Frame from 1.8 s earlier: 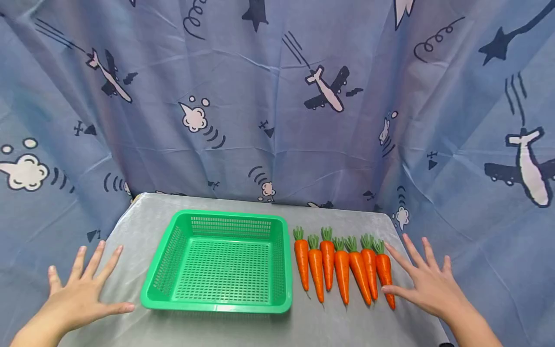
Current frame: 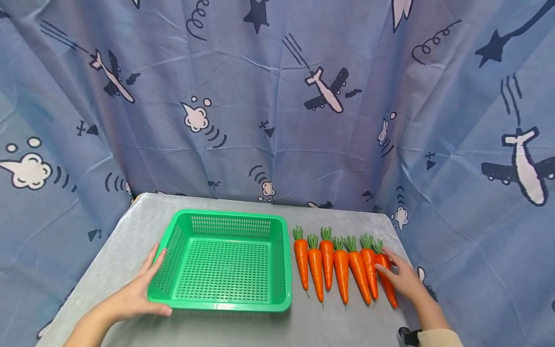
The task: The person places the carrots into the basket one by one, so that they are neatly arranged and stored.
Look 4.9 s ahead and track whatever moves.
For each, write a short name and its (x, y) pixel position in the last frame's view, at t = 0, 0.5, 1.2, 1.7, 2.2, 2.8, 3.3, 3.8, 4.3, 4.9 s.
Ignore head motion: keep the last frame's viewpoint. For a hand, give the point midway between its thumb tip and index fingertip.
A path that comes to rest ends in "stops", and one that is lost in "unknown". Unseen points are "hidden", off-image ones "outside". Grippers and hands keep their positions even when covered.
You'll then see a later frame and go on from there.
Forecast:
orange carrot with green top: (385, 276) (386, 275) (383, 267) (368, 258) (356, 253) (345, 249) (333, 247) (322, 244) (307, 243) (279, 241)
right hand: (387, 257) (387, 262) (387, 251) (374, 240) (363, 235) (351, 232) (339, 229) (329, 227) (316, 225) (286, 222)

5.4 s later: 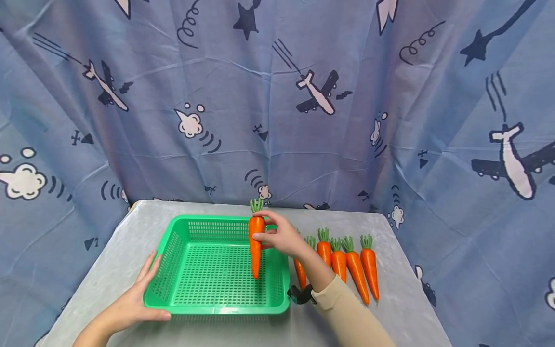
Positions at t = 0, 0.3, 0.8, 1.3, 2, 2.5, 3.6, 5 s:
orange carrot with green top: (256, 242) (248, 244) (236, 244) (222, 244) (203, 250) (191, 262) (183, 273) (183, 274)
right hand: (262, 225) (254, 228) (242, 227) (228, 227) (210, 235) (200, 246) (191, 260) (203, 241)

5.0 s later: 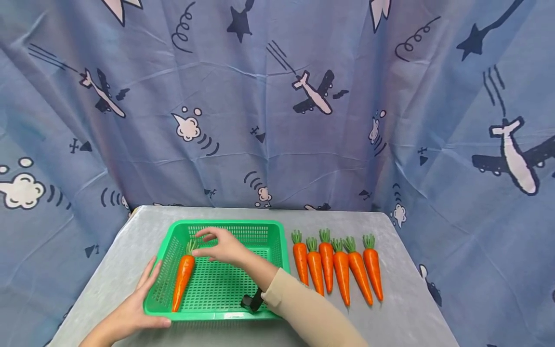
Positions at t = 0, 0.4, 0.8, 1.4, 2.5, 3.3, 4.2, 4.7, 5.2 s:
right hand: (202, 245) (211, 244) (220, 240) (240, 235) (283, 227) (322, 227) (358, 239) (371, 242) (377, 253)

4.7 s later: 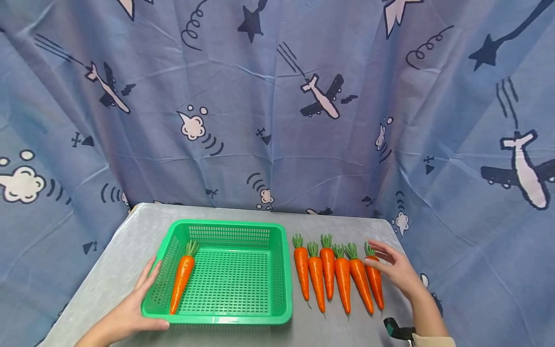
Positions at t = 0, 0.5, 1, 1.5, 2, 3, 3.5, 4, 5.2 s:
orange carrot with green top: (374, 277) (374, 277) (372, 277) (376, 275) (374, 261) (352, 255) (332, 251) (316, 250) (280, 246)
right hand: (375, 249) (380, 261) (375, 264) (382, 261) (383, 248) (358, 237) (339, 234) (323, 233) (288, 230)

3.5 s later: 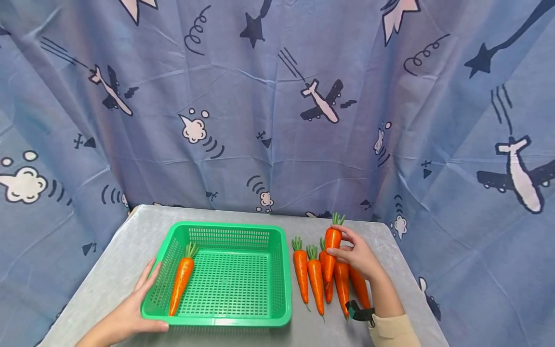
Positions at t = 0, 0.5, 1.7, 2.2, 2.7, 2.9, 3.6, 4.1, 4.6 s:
orange carrot with green top: (331, 252) (315, 250) (281, 246) (263, 247) (246, 249) (241, 252) (219, 257) (205, 266) (200, 276)
right hand: (338, 237) (322, 236) (287, 232) (272, 231) (255, 234) (249, 237) (226, 244) (211, 254) (207, 264)

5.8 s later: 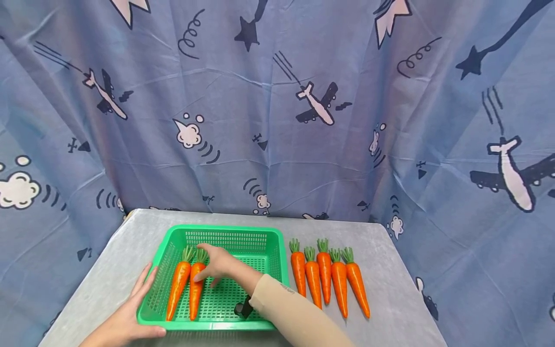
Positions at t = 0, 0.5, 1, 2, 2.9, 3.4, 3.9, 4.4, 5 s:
right hand: (205, 261) (213, 252) (219, 250) (259, 237) (289, 226) (300, 229) (319, 231) (334, 238) (351, 248)

